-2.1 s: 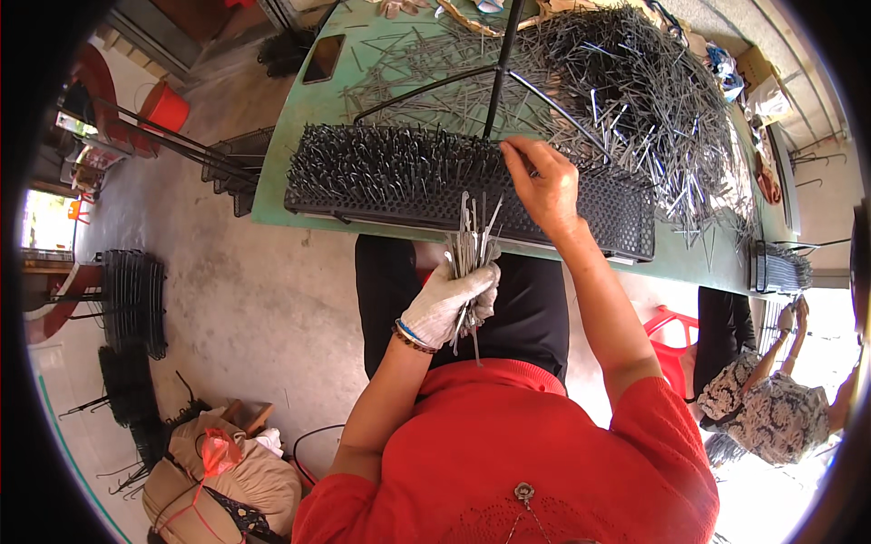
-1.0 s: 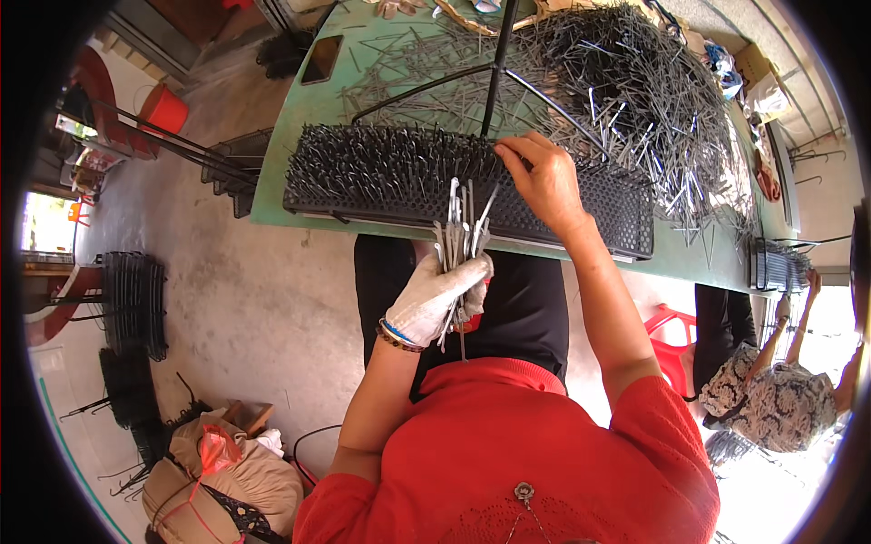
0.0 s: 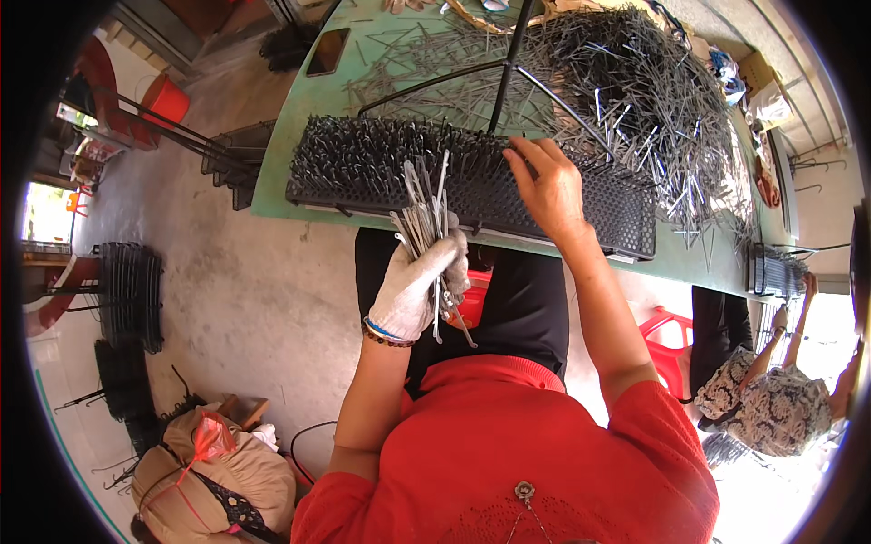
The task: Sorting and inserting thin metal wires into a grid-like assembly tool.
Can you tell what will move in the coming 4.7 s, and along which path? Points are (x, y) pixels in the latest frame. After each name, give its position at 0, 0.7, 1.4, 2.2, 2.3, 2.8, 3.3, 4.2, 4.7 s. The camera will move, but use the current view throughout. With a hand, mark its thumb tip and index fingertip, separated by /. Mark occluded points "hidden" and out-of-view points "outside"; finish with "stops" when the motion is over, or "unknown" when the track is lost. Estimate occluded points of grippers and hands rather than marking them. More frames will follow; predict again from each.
bundle of thin metal wires: (430, 234) (455, 227) (482, 251) (480, 253) (481, 253) (487, 260) (473, 255) stops
thin metal wire: hidden (524, 299) (526, 144) hidden hidden hidden hidden hidden hidden
left hand: (450, 239)/(454, 224) (470, 213)/(473, 202) (502, 261)/(493, 250) (497, 266)/(498, 269) (497, 266)/(499, 269) (507, 278)/(504, 279) (490, 267)/(491, 263) (484, 271)/(491, 254) (487, 265)/(492, 264)
right hand: (515, 156)/(517, 143) (550, 321)/(554, 306) (523, 152)/(531, 132) (517, 161)/(521, 148) (518, 162)/(521, 151) (495, 201)/(496, 196) (500, 146)/(503, 138) (489, 162)/(495, 151) (521, 141)/(518, 140)

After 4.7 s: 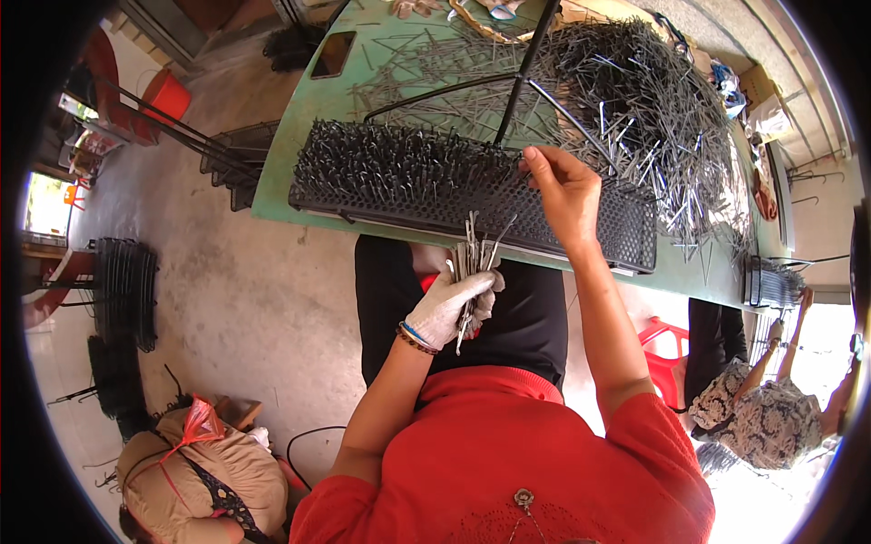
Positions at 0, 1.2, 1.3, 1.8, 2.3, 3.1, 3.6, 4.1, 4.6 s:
thin metal wire: hidden hidden hidden hidden (489, 219) (525, 158) hidden hidden hidden
right hand: (528, 154)/(525, 153) (505, 154)/(511, 147) (500, 156)/(506, 151) (490, 171)/(496, 161) (507, 197)/(513, 191) (524, 162)/(529, 153) (522, 161)/(527, 154) (507, 166)/(508, 156) (508, 173)/(507, 161)

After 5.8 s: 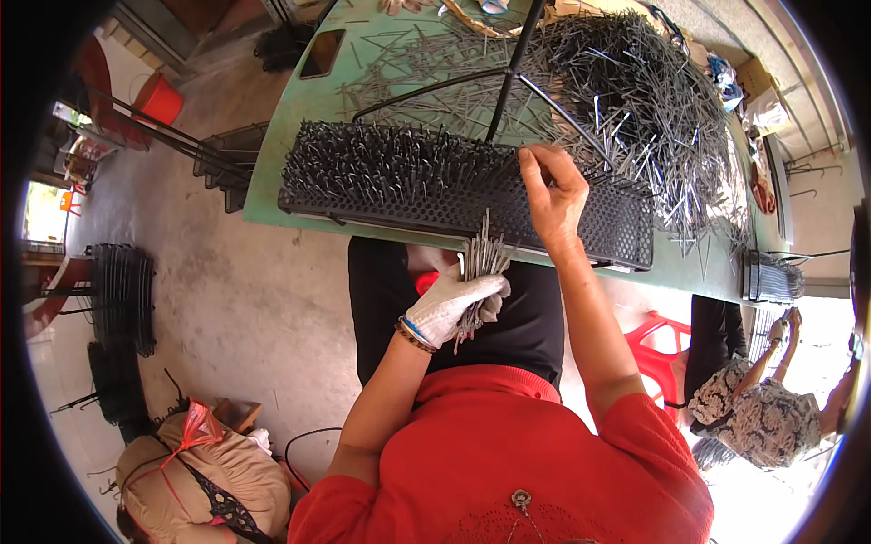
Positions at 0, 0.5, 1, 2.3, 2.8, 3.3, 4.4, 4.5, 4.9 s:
thin metal wire: hidden hidden hidden hidden hidden hidden (487, 236) (500, 217) (523, 155)
left hand: (498, 279)/(502, 274) (493, 277)/(499, 275) (494, 278)/(500, 274) (500, 284)/(504, 281) (493, 278)/(499, 272) (486, 265)/(491, 267) (496, 278)/(500, 266) stops
right hand: (526, 154)/(528, 150) (510, 176)/(510, 168) (516, 186)/(517, 178) (527, 158)/(531, 151) (512, 169)/(517, 162) (533, 174)/(531, 170) (493, 208)/(494, 207) (511, 189)/(508, 194) (528, 160)/(531, 152)

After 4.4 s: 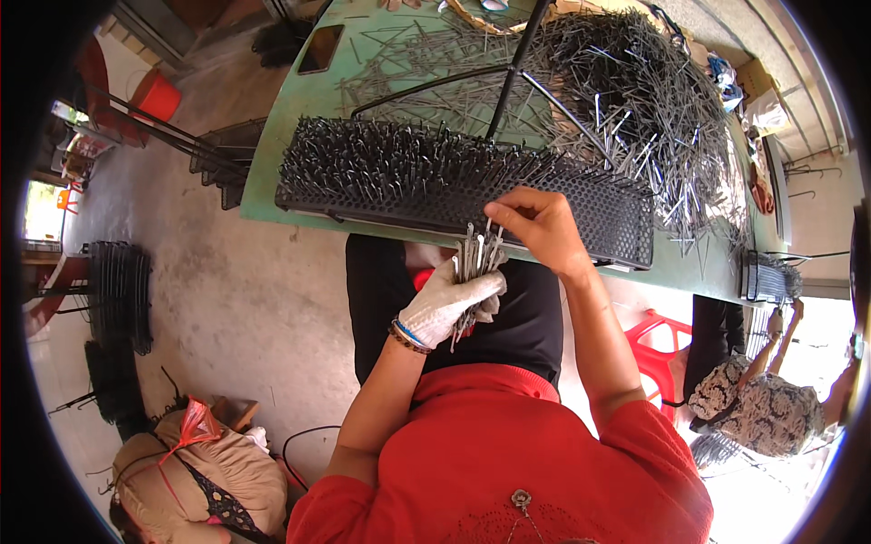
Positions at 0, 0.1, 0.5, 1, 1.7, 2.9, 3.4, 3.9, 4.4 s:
thin metal wire: (487, 234) (501, 215) (525, 153) hidden hidden hidden hidden hidden hidden
left hand: (497, 276)/(501, 265) (500, 278)/(503, 268) (498, 276)/(503, 272) (490, 270)/(496, 269) (491, 270)/(495, 263) (480, 269)/(488, 265) (481, 268)/(489, 267) (481, 267)/(488, 267) (492, 271)/(498, 267)
right hand: (494, 206)/(495, 205) (513, 187)/(509, 192) (529, 158)/(533, 150) (508, 178)/(512, 169) (510, 188)/(510, 172) (482, 157)/(489, 140) (461, 157)/(467, 143) (460, 173)/(463, 162) (503, 186)/(504, 173)

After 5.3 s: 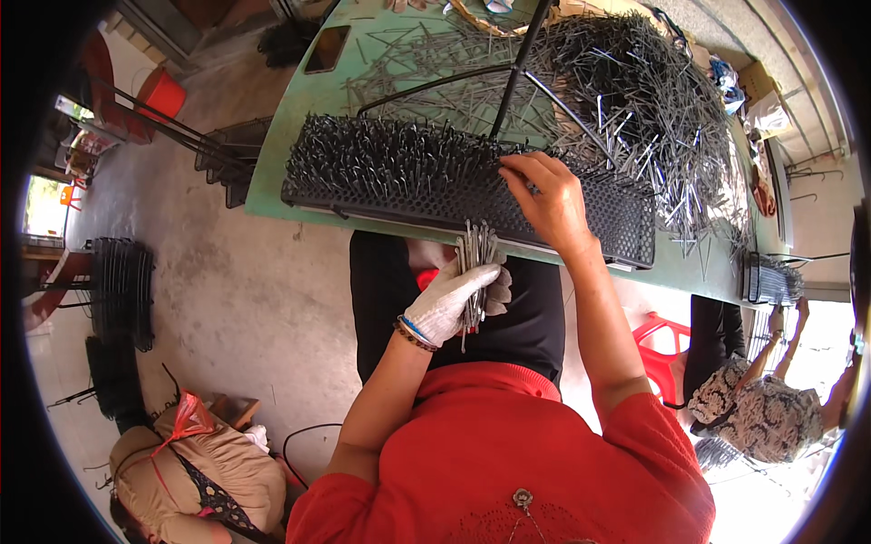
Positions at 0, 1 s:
left hand: (493, 267)/(502, 261) (505, 255)/(486, 225)
right hand: (510, 175)/(508, 162) (537, 243)/(509, 227)

